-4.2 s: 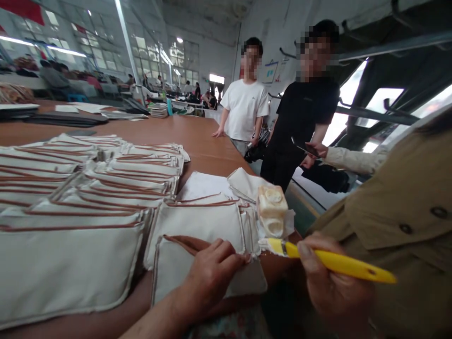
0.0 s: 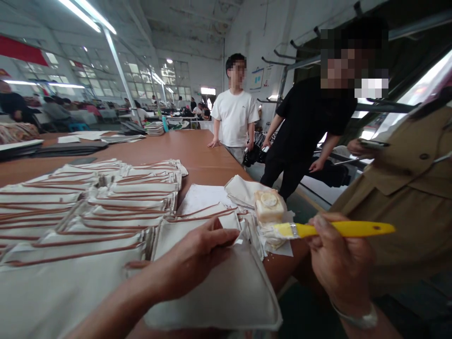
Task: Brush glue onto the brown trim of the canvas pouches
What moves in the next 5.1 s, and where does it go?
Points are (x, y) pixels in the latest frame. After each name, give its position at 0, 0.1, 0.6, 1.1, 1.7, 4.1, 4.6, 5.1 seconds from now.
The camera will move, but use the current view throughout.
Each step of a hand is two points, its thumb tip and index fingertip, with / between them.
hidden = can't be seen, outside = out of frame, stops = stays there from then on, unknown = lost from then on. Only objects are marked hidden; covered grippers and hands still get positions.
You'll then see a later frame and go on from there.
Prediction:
yellow glue brush: (328, 229) (348, 229) (283, 225) (285, 227) (293, 248) hidden (280, 225) (323, 242)
canvas pouch with brown trim: (212, 287) (209, 275) (184, 256) (183, 262) (183, 284) (96, 294) stops
canvas pouch with brown trim: (180, 235) (180, 235) (180, 235) (180, 235) (180, 235) (199, 248) (203, 253) (210, 283)
left hand: (234, 252)/(238, 260) (235, 245)/(240, 252) (216, 246)/(222, 249) (225, 259)/(227, 259) (229, 302)/(237, 296) (227, 215)/(226, 215) (227, 227)/(228, 229) (234, 250)/(236, 255)
right hand: (319, 220)/(312, 223) (332, 218)/(324, 221) (278, 226)/(277, 229) (279, 225)/(280, 229) (285, 239)/(284, 244) unknown

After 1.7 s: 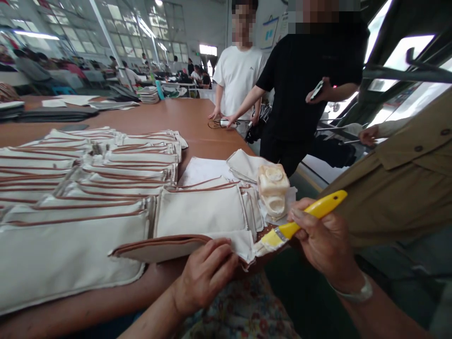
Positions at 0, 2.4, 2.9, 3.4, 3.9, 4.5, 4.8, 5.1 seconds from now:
yellow glue brush: (302, 220) hidden (282, 199) (335, 216) (313, 225) (328, 224) (315, 247) (313, 248)
canvas pouch with brown trim: (184, 250) (64, 266) stops
canvas pouch with brown trim: (201, 212) (199, 217) (203, 222) (211, 248) (210, 268) (196, 239) (195, 242) (193, 242)
left hand: (230, 265)/(238, 260) (228, 188)/(227, 188) (228, 199)/(229, 200) (236, 219)/(238, 224) (240, 227)/(243, 235) (243, 261)/(246, 257) (243, 269)/(247, 262) (240, 273)/(246, 264)

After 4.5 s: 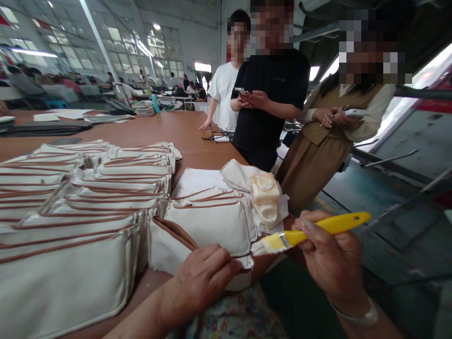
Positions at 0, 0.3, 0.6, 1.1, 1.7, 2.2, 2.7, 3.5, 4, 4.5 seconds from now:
yellow glue brush: (311, 232) (298, 254) (296, 255) (367, 267) (300, 213) (279, 209) (290, 221) (261, 238) (290, 231) (276, 257)
canvas pouch with brown trim: (187, 252) (185, 255) (183, 256) (197, 272) (170, 277) (149, 281) (166, 289) (183, 307) (182, 307) (149, 287)
left hand: (234, 273)/(238, 269) (233, 281)/(238, 274) (229, 285)/(237, 276) (221, 246)/(223, 248) unknown
right hand: (303, 224)/(297, 230) (282, 249)/(284, 263) (276, 251)/(280, 264) (354, 252)/(350, 252) (298, 210)/(293, 213) (272, 209)/(274, 213) (289, 212)/(287, 219) (257, 231)/(255, 236) (277, 224)/(274, 227) (255, 257)/(259, 268)

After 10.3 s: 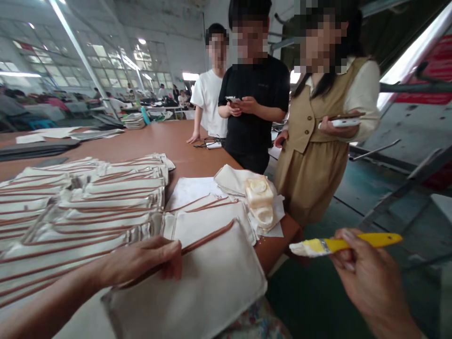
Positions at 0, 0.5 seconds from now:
yellow glue brush: (346, 244) (272, 212)
right hand: (340, 232)/(341, 243) (267, 212)/(268, 215)

